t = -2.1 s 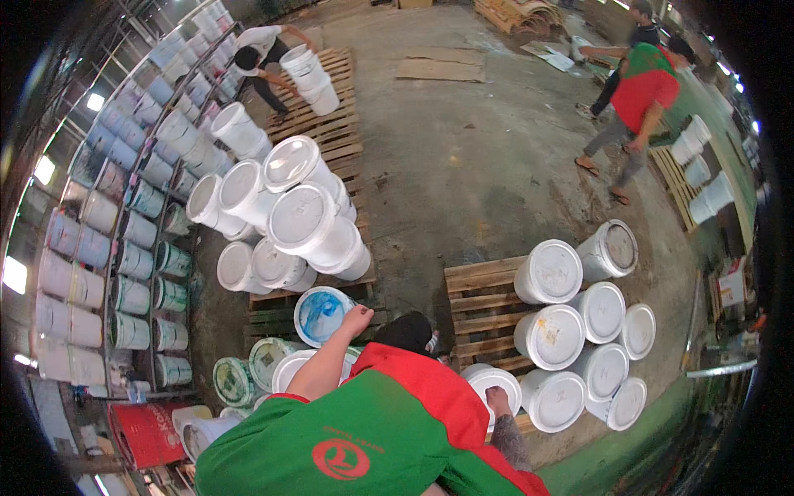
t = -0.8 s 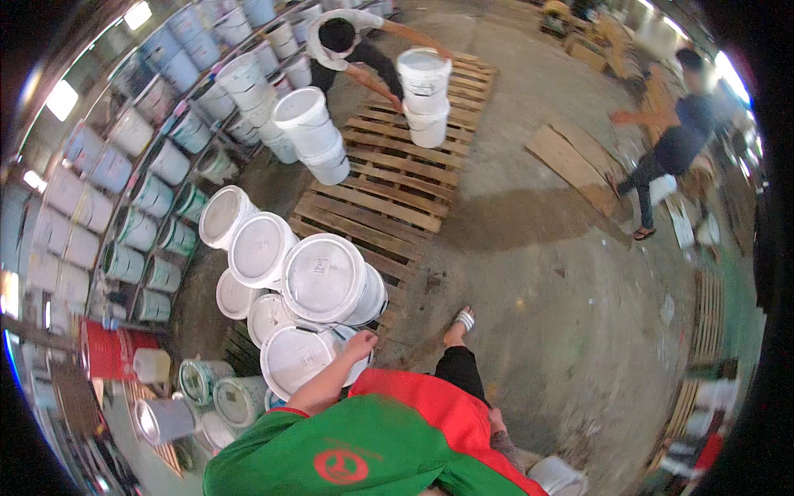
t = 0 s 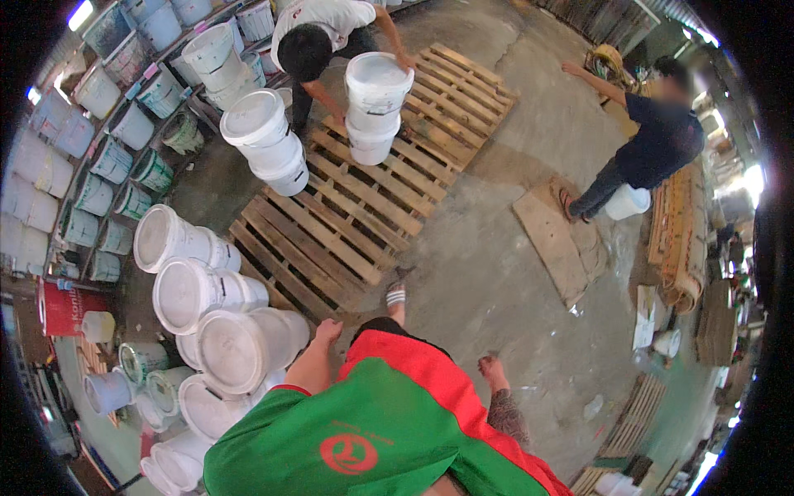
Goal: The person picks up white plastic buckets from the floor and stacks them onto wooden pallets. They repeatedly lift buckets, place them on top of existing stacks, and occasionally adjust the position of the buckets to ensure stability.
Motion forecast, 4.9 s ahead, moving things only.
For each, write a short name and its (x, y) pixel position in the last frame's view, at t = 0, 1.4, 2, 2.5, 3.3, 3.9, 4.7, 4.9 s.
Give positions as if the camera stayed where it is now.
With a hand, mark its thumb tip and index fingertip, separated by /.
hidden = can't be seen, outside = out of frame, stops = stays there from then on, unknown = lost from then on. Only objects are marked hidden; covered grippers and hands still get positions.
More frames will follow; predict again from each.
left hand: (344, 322)/(339, 329) (413, 306)/(408, 314) (443, 367)/(444, 370) (456, 405)/(460, 402) (452, 456)/(458, 451) (470, 445)/(475, 438) outside/(441, 495) (452, 478)/(455, 469)
right hand: (480, 360)/(481, 359) (517, 228)/(516, 230) (487, 236)/(487, 234) (459, 260)/(460, 256) (350, 384)/(348, 377) (331, 420)/(329, 412) (331, 488)/(327, 483) (329, 477)/(326, 471)

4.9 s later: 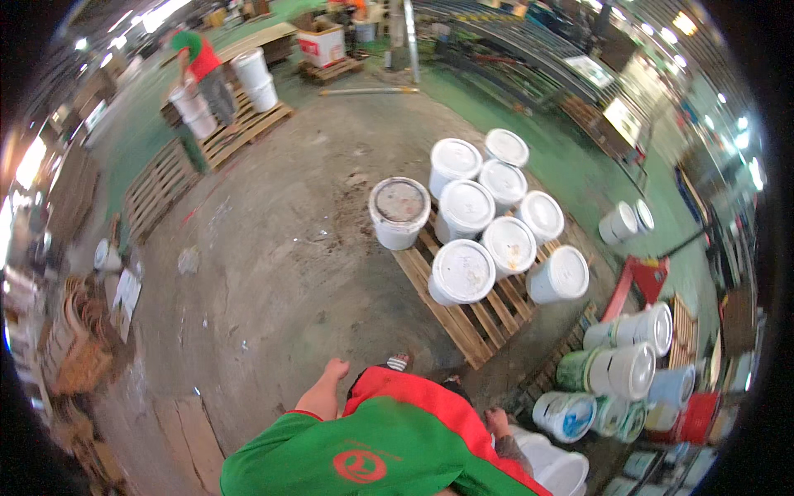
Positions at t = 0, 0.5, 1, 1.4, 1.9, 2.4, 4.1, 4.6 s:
left hand: (349, 362)/(343, 364) (427, 307)/(429, 294) (603, 470)/(622, 452) outside/(573, 493) (516, 347)/(530, 334) (235, 289)/(234, 297) (196, 11)/(189, 6) (223, 101)/(223, 106)
right hand: (484, 411)/(484, 412) (493, 374)/(494, 375) (488, 389)/(490, 390) (486, 388)/(488, 390) (492, 370)/(496, 370) (451, 291)/(454, 294) (281, 71)/(284, 73) (239, 73)/(242, 75)

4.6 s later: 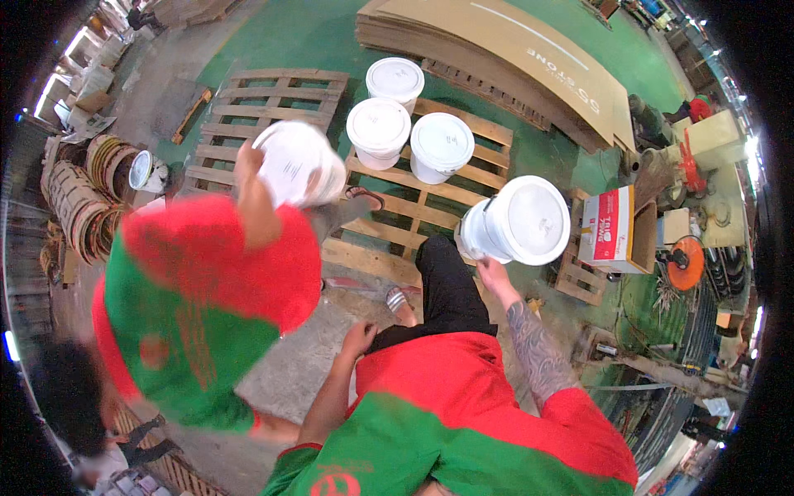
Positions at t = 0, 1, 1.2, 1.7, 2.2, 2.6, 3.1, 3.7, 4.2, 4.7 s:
white plastic bucket with pinkish lid: (378, 131) (378, 131) (385, 149) (377, 153) (379, 143) (382, 139) (381, 143) (313, 180) (242, 254) (214, 310)
left hand: (376, 328)/(370, 327) (352, 164)/(351, 177) (361, 147)/(359, 160) (339, 149)/(347, 162) (347, 155)/(358, 162) (304, 203)/(312, 211) (371, 306)/(383, 319) (434, 347)/(446, 348) (347, 450)/(360, 447) (308, 450)/(323, 447)
right hand: (478, 265)/(479, 263) (399, 146)/(399, 157) (397, 143)/(402, 154) (380, 164)/(384, 172) (391, 155)/(392, 153) (388, 137)/(396, 135) (374, 137)/(382, 134) (290, 172)/(293, 166) (215, 267)/(216, 263) (179, 327)/(179, 325)

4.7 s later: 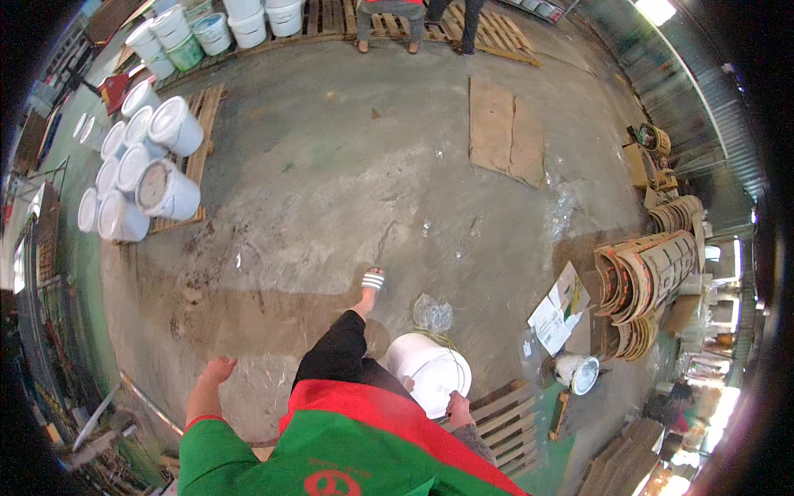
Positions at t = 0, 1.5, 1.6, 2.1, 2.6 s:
white plastic bucket with pinkish lid: (429, 374) (521, 118) (523, 108) (520, 76) (520, 55)
left hand: (236, 361)/(229, 365) (412, 39)/(402, 46) (417, 33)/(407, 39) (444, 13)/(435, 20) (439, 19)/(434, 27)
right hand: (450, 394)/(449, 399) (533, 112)/(533, 114) (534, 103)/(533, 105) (530, 69)/(531, 73) (528, 47)/(529, 50)

